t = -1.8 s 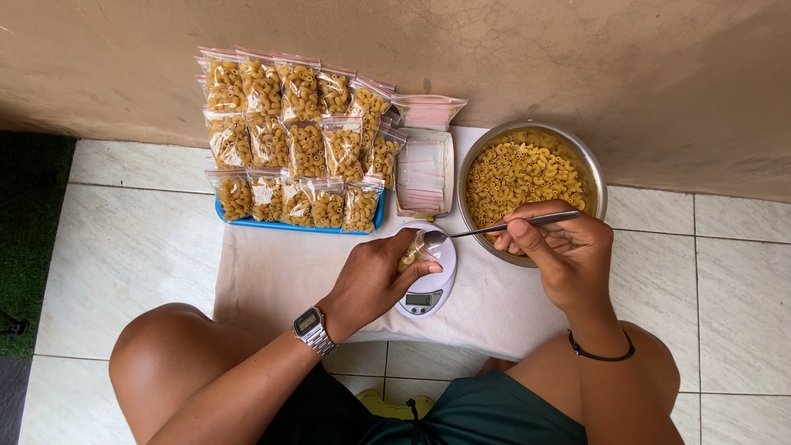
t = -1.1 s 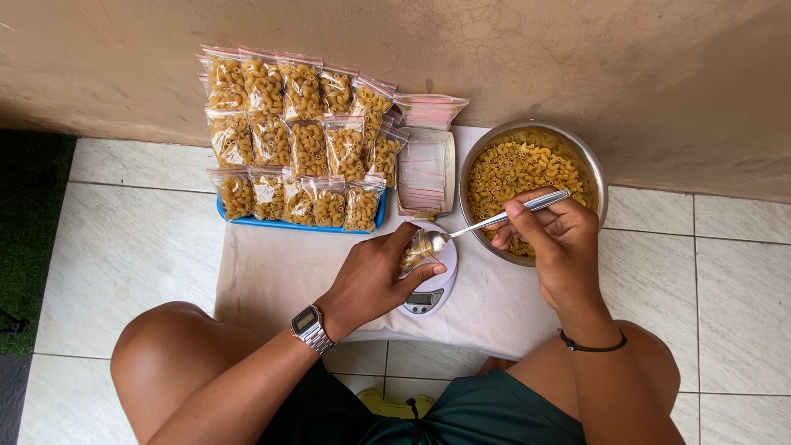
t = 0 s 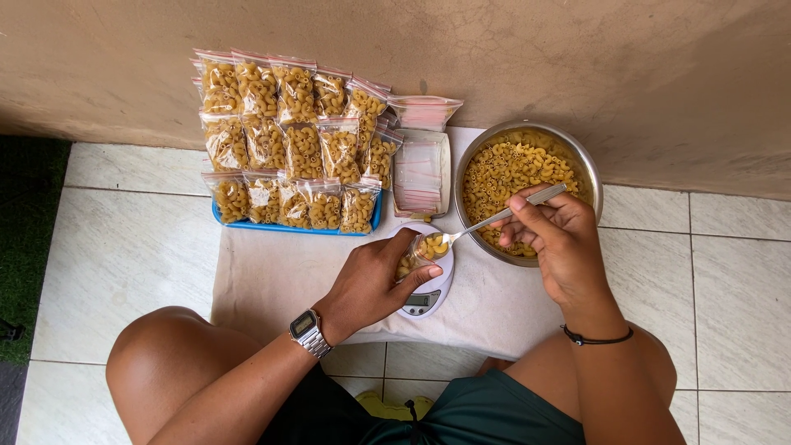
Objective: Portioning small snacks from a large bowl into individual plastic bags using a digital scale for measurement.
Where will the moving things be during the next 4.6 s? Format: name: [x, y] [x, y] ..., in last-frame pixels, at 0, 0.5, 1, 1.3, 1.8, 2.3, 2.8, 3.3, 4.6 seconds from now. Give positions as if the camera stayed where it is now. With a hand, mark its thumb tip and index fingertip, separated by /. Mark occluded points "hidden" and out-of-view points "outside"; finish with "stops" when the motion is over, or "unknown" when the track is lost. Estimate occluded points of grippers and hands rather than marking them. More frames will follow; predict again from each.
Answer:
long metal spoon: [496, 218] [574, 175] [536, 189] [529, 195] [503, 232] [515, 228] stops
left hand: [435, 269]/[419, 244] [436, 270]/[419, 243] [434, 269]/[419, 243] [435, 269]/[419, 241] [399, 228]/[413, 234] [413, 242]/[419, 248] [416, 248]/[420, 256] [417, 245]/[419, 255] [413, 237]/[419, 235]
right hand: [519, 199]/[513, 200] [582, 172]/[590, 167] [546, 187]/[543, 182] [538, 197]/[532, 188] [516, 248]/[513, 242] [456, 234]/[453, 228] [428, 256]/[425, 257] [431, 253]/[429, 256] [438, 239]/[433, 250]

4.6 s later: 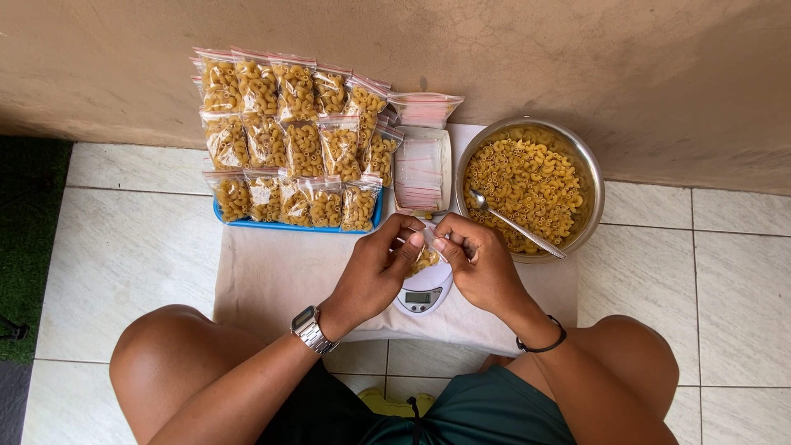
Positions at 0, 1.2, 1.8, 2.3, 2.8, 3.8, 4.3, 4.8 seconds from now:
small zip bag of macaroni snacks: [423, 253] [420, 248] [420, 252] [426, 248] [426, 248] [426, 248] [439, 229] [425, 245]
left hand: [415, 235]/[421, 233] [417, 259]/[419, 233] [411, 265]/[403, 240] [412, 261]/[397, 218] [412, 261]/[402, 220] [418, 260]/[418, 233] [421, 243]/[420, 230] [436, 254]/[428, 270]
right hand: [440, 237]/[435, 248] [430, 261]/[425, 246] [434, 261]/[426, 253] [445, 239]/[430, 223] [449, 237]/[435, 220] [452, 237]/[442, 223] [466, 233]/[459, 234] [432, 263]/[437, 262]

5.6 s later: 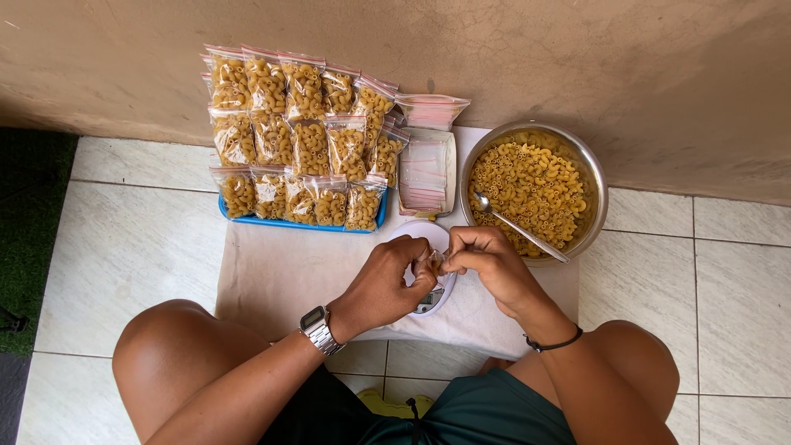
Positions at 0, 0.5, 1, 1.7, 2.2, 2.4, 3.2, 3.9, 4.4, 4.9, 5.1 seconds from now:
long metal spoon: [520, 230] [520, 230] [518, 231] [553, 180] [512, 227] [499, 226] [513, 217] [524, 211] [517, 220] stops
small zip bag of macaroni snacks: [434, 263] [429, 258] [423, 251] [424, 253] [425, 253] [423, 252] [422, 253] [418, 242] [415, 251] [421, 254] [423, 257]
left hand: [424, 269]/[424, 276] [446, 274]/[429, 244] [431, 259]/[431, 248] [446, 268]/[430, 241] [441, 269]/[424, 234] [441, 266]/[424, 233] [442, 270]/[426, 236] [412, 235]/[425, 228] [414, 236]/[419, 248] [419, 238]/[429, 243] [425, 245]/[430, 248]
right hand: [445, 264]/[456, 269] [450, 258]/[458, 262] [535, 230]/[537, 224] [559, 190]/[572, 182] [526, 220]/[520, 221] [512, 217]/[504, 222] [546, 194]/[536, 200] [544, 230]/[534, 219] [505, 218]/[504, 214] [434, 245]/[431, 250] [432, 248]/[431, 255]

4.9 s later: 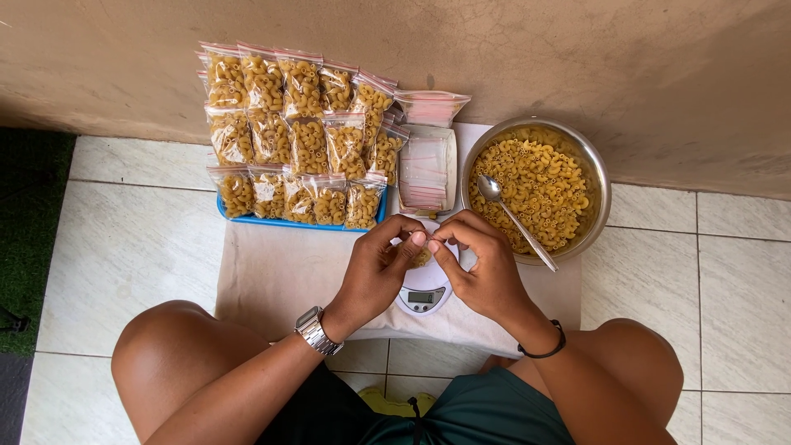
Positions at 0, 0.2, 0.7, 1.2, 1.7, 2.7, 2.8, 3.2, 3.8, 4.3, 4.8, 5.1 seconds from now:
small zip bag of macaroni snacks: [420, 252] [423, 255] [424, 242] [414, 238] [426, 248] [427, 252] [429, 254] [429, 254] [442, 240] [430, 245] [430, 258] [430, 256]
left hand: [418, 237]/[429, 242] [424, 243]/[430, 247] [423, 237]/[419, 234] [411, 248]/[414, 228] [426, 263]/[424, 228] [426, 254]/[415, 210] [427, 255]/[416, 212] [428, 257]/[421, 226] [432, 251]/[427, 236] [434, 253]/[430, 270] [418, 258]/[415, 267] [447, 281]/[438, 230]
right hand: [433, 244]/[430, 249] [432, 246]/[430, 253] [441, 230]/[438, 242] [445, 240]/[431, 215] [434, 261]/[429, 244] [447, 241]/[440, 216] [453, 234]/[448, 210] [461, 233]/[458, 211] [468, 239]/[460, 237] [438, 267]/[441, 264] [446, 257]/[452, 257] [447, 249]/[453, 253]

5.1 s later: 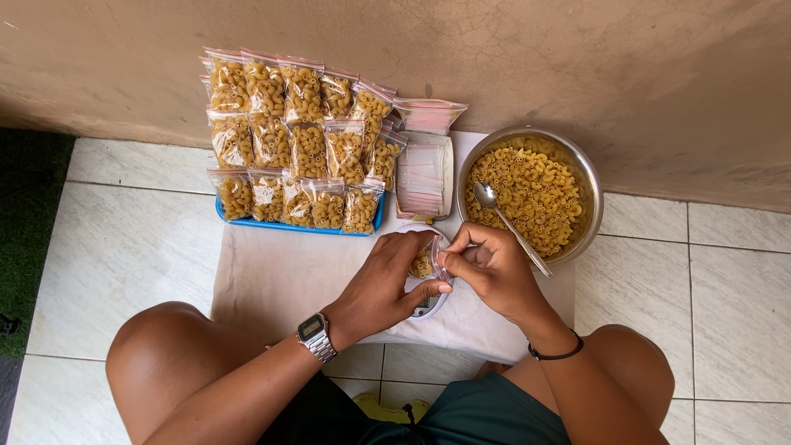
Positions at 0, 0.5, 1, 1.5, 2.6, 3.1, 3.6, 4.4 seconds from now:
long metal spoon: [512, 229] [509, 219] [551, 215] [494, 235] [575, 201] [498, 231] [501, 227] [525, 213]
small zip bag of macaroni snacks: [428, 261] [414, 253] [417, 255] [418, 259] [419, 258] [415, 256] [417, 258] [409, 247]
left hand: [445, 286]/[436, 236] [433, 264]/[417, 232] [436, 273]/[417, 227] [434, 272]/[422, 234] [435, 275]/[422, 234] [432, 271]/[421, 231] [437, 275]/[425, 232] [404, 239]/[414, 238]
right hand: [444, 255]/[450, 258] [522, 239]/[522, 246] [567, 209]/[567, 206] [502, 224]/[500, 233] [591, 190]/[590, 196] [508, 224]/[503, 230] [518, 210]/[513, 218] [534, 232]/[525, 219]

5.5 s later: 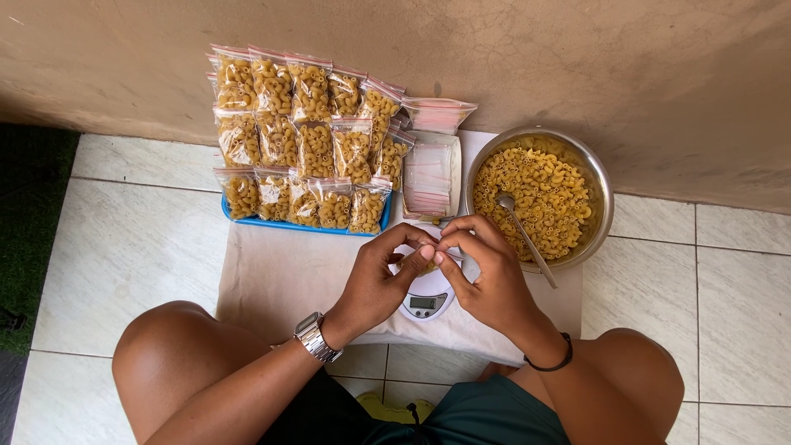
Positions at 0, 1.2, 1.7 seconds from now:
small zip bag of macaroni snacks: [429, 262] [422, 231] [428, 252]
left hand: [430, 250]/[436, 248] [419, 252]/[411, 237] [414, 261]/[425, 242]
right hand: [438, 255]/[437, 256] [455, 240]/[462, 215] [438, 269]/[435, 249]

